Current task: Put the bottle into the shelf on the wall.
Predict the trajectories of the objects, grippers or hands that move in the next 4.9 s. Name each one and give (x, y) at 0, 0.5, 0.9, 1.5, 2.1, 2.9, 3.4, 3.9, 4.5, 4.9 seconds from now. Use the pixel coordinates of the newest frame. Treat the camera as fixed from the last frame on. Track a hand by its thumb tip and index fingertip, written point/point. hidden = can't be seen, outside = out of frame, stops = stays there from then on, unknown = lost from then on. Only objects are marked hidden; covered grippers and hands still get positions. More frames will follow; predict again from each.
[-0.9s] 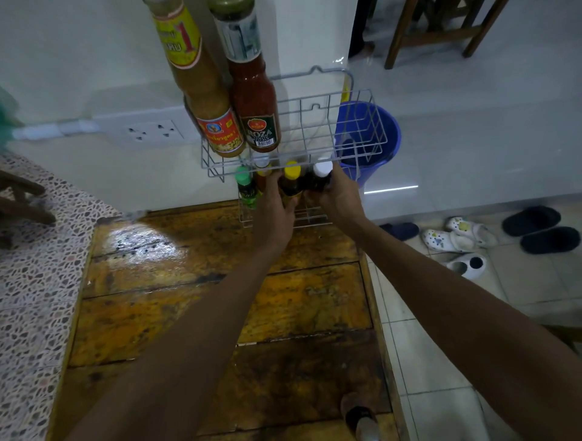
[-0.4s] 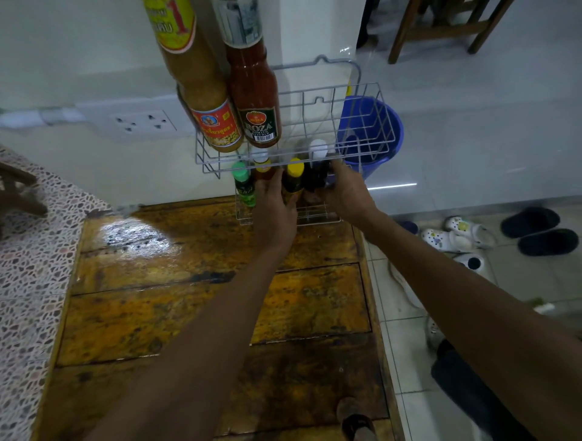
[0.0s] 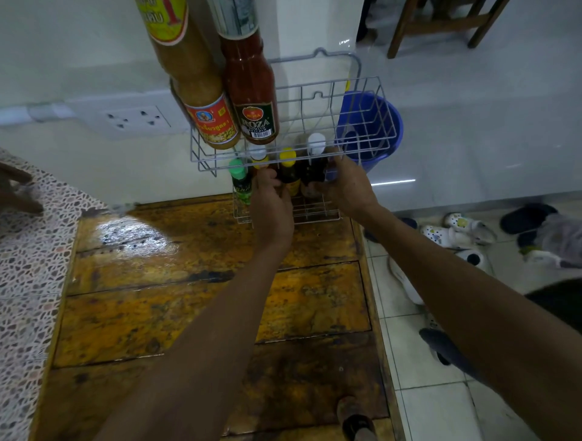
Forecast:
dark sauce bottle with red-and-white wrapped cap: (356, 421) (356, 421) (356, 421) (356, 421) (356, 421) (354, 408) (353, 284) (359, 228) (357, 191) (346, 175)
left hand: (286, 189)/(276, 177) (293, 177)/(278, 163) (287, 175)/(275, 166) (278, 182)/(279, 182) (287, 201)/(279, 188) outside/(357, 405) (346, 327)/(354, 301) (347, 273)/(336, 248) (324, 269)/(302, 229) (324, 274)/(300, 234)
right hand: (312, 187)/(321, 160) (312, 186)/(319, 153) (307, 186)/(320, 154) (309, 185)/(320, 161) (312, 195)/(326, 172) outside/(361, 429) (358, 332)/(358, 287) (346, 260)/(351, 230) (344, 212)/(356, 184) (337, 187)/(348, 165)

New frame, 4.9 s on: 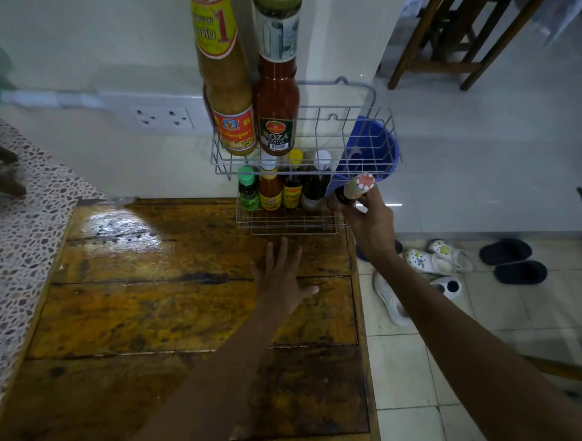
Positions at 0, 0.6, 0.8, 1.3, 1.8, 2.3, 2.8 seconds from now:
dark sauce bottle with red-and-white wrapped cap: (348, 193) (339, 181) stops
right hand: (341, 203)/(353, 183) (335, 193)/(338, 176) (331, 193)/(339, 172) (340, 192)/(344, 171) (337, 191)/(341, 173) stops

